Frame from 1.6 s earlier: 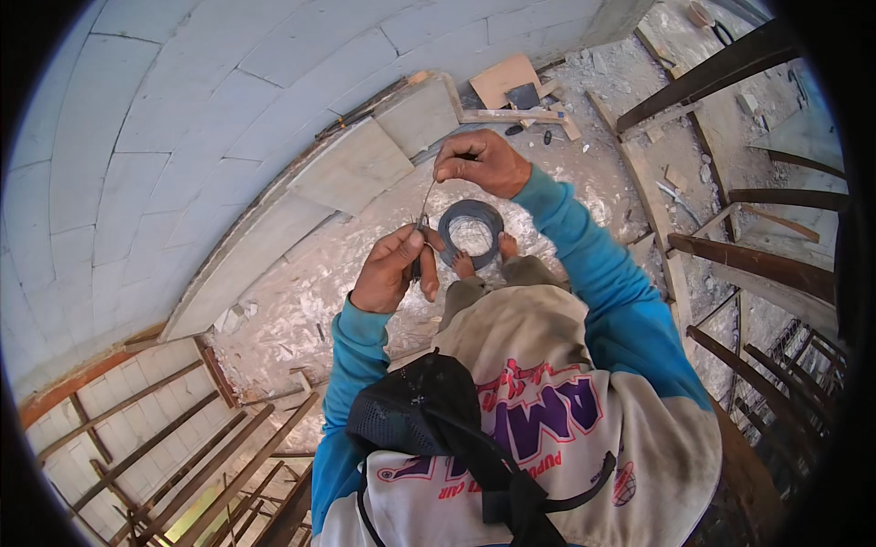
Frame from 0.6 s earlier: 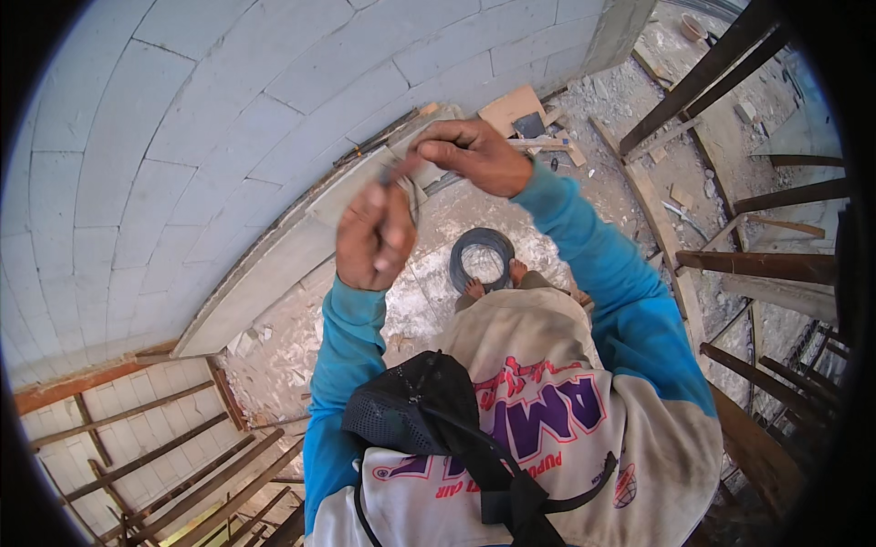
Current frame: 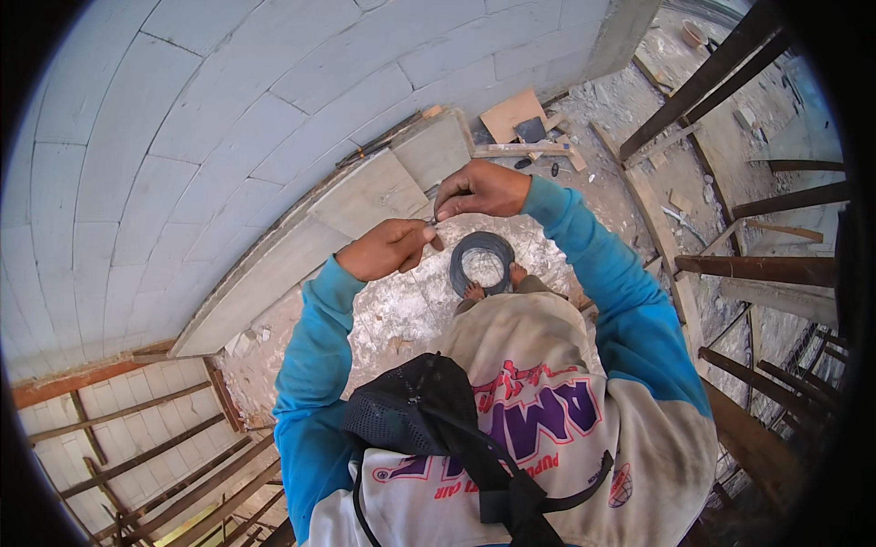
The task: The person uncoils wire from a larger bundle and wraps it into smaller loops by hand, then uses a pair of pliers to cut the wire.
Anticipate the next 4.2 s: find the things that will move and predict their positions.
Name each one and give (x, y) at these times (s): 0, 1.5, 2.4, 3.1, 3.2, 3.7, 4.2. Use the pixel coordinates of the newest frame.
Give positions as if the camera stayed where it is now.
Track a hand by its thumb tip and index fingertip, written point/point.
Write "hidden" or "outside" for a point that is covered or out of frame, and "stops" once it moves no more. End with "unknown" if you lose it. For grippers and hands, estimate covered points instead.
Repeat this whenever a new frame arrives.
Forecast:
small coil of wire loops: (427, 226) (275, 107) (421, 208) (447, 218) (440, 231) (343, 291) (306, 350)
left hand: (436, 230)/(435, 255) (231, 102)/(246, 86) (408, 205)/(437, 226) (461, 222)/(450, 236) (444, 239)/(428, 246) (368, 317)/(342, 314) (327, 373)/(311, 369)
right hand: (445, 208)/(442, 208) (467, 168)/(448, 173) (492, 143)/(482, 142) (460, 222)/(454, 224) (458, 222)/(454, 227) (467, 281)/(486, 275) (459, 246)/(457, 244)

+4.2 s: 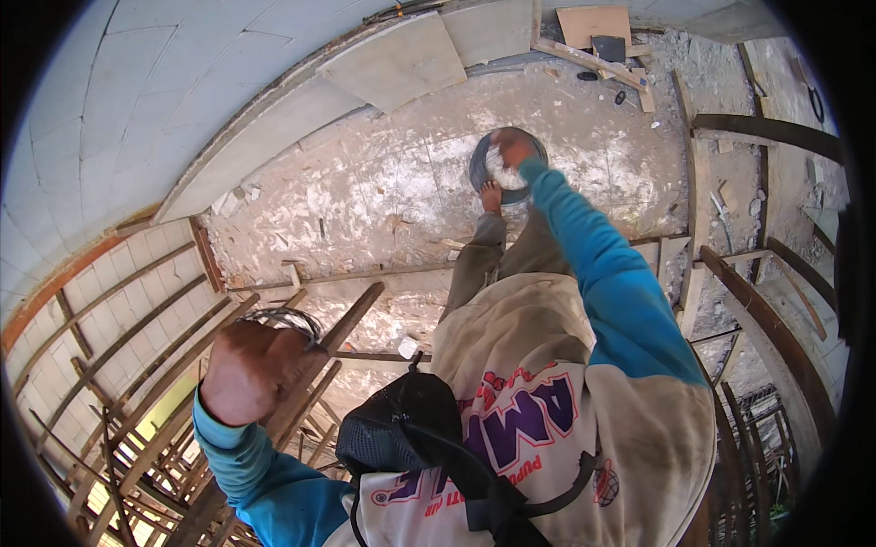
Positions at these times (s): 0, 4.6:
right hand: (496, 150)/(495, 145) (497, 200)/(503, 197)

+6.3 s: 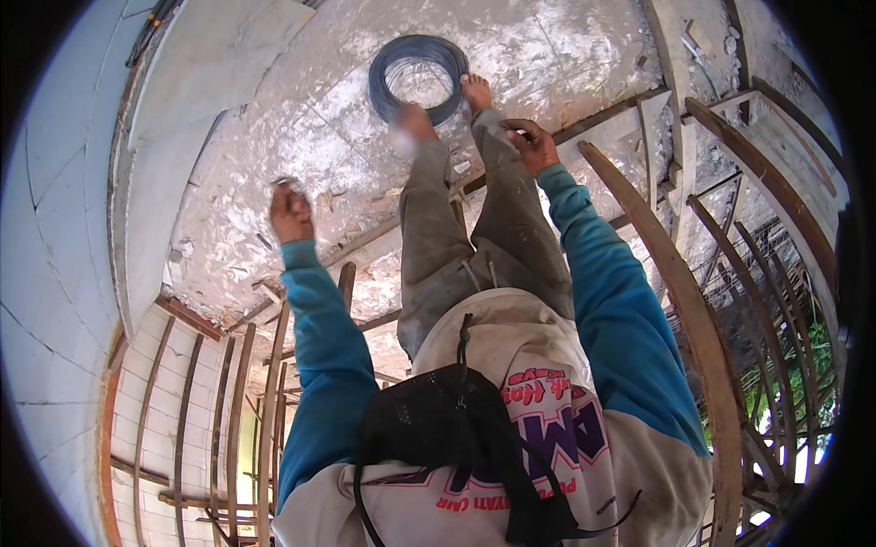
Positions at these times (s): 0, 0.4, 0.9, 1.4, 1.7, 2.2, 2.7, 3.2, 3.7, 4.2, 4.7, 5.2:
small coil of wire loops: (290, 189) (219, 186) (201, 75) hidden hidden hidden hidden outside hidden hidden hidden hidden
left hand: (273, 186)/(288, 189) (206, 181)/(224, 187) (199, 56)/(216, 68) outside outside outside outside (608, 2)/(403, 21) unknown
right hand: (509, 136)/(505, 125) (543, 174)/(540, 165) (563, 200)/(551, 172) (397, 221)/(387, 208) (460, 172)/(458, 161) (470, 167)/(459, 148) (454, 161)/(443, 148) unknown

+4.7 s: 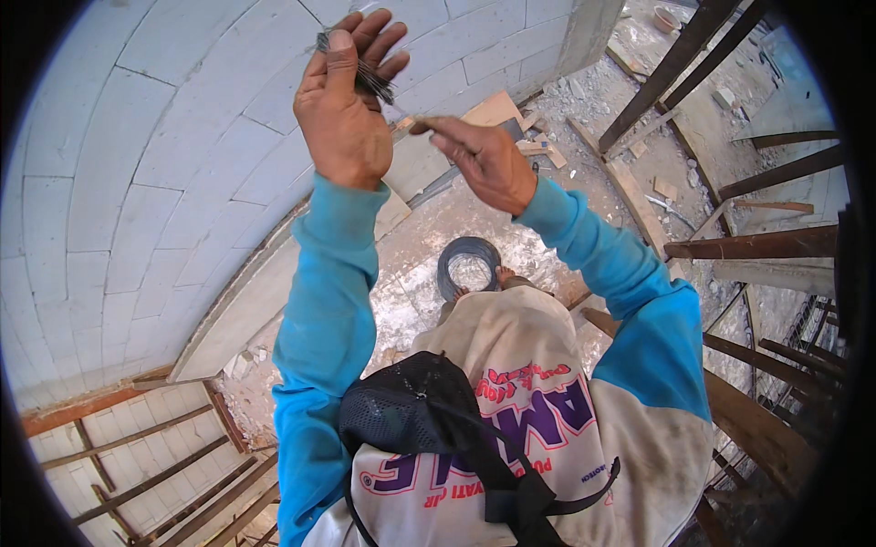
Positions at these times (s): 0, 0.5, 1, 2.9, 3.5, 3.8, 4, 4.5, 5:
small coil of wire loops: (359, 71) (431, 119) (430, 138) (421, 200) (392, 171) (386, 148) (378, 147) (312, 118) (373, 130)
left hand: (347, 30)/(371, 20) (407, 99)/(449, 125) (400, 116)/(444, 147) (432, 212)/(415, 214) (403, 176)/(389, 193) (374, 146)/(386, 177) (352, 122)/(397, 143) (280, 90)/(301, 63) (375, 115)/(375, 155)
right hand: (440, 143)/(428, 126) (473, 102)/(462, 98) (464, 96)/(452, 96) (457, 204)/(454, 213) (436, 151)/(435, 145) (437, 128)/(436, 130) (428, 124)/(426, 140) (387, 172)/(378, 186) (391, 133)/(390, 127)

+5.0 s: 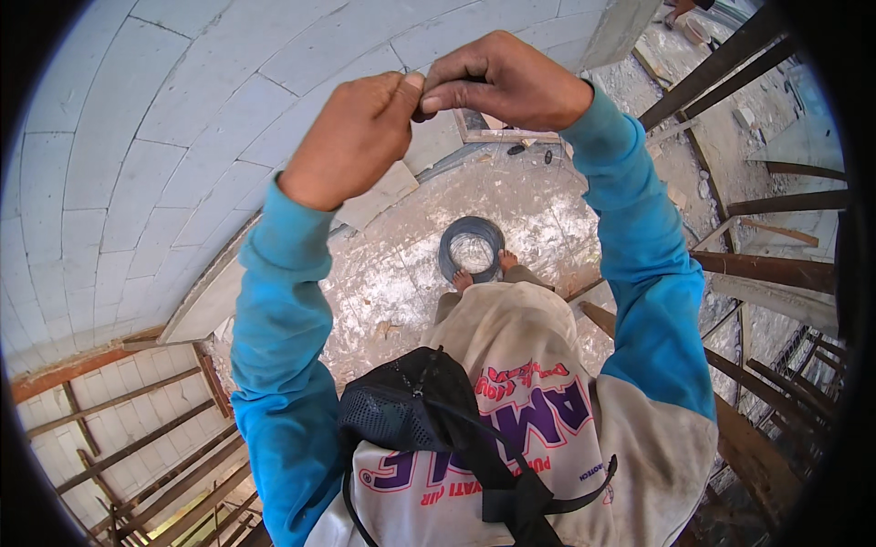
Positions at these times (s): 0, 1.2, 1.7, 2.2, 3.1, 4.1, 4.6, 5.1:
small coil of wire loops: (416, 96) (409, 158) (406, 141) (237, 105) (374, 143) (414, 173) (352, 171) (422, 241)
left hand: (424, 81)/(415, 123) (420, 165)/(405, 184) (412, 146)/(399, 171) (247, 104)/(244, 127) (348, 131)/(376, 164) (387, 159)/(421, 156) (343, 156)/(355, 136) (418, 228)/(434, 244)
right hand: (437, 103)/(432, 96) (476, 150)/(460, 133) (465, 156)/(453, 128) (625, 175)/(628, 169) (399, 112)/(394, 119) (441, 160)/(433, 174) (410, 204)/(396, 210) (437, 216)/(440, 213)

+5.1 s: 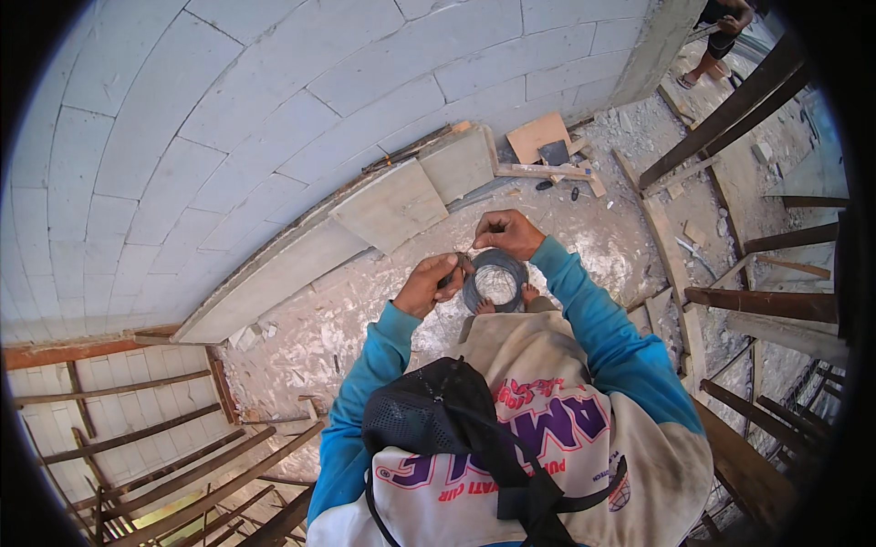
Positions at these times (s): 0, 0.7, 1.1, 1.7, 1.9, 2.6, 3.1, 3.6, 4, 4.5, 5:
small coil of wire loops: (458, 271) (381, 236) (347, 243) (410, 235) (399, 242) (400, 277) (292, 258) (307, 244) (336, 286) (330, 302) (307, 294)
left hand: (457, 258)/(470, 274) (350, 225)/(363, 225) (319, 233)/(326, 229) (378, 217)/(397, 225) (376, 228)/(394, 234) (399, 270)/(408, 282) (272, 249)/(279, 248) (285, 228)/(299, 236) (315, 276)/(330, 290) (303, 290)/(321, 299) (283, 287)/(298, 290)
right hand: (475, 247)/(477, 244) (505, 229)/(498, 215) (587, 254)/(596, 223) (477, 227)/(473, 229) (499, 195)/(488, 201) (613, 181)/(605, 179) (627, 233)/(626, 252) (613, 293)/(611, 284) (537, 244)/(534, 222) (494, 263)/(496, 250) (540, 220)/(535, 214)

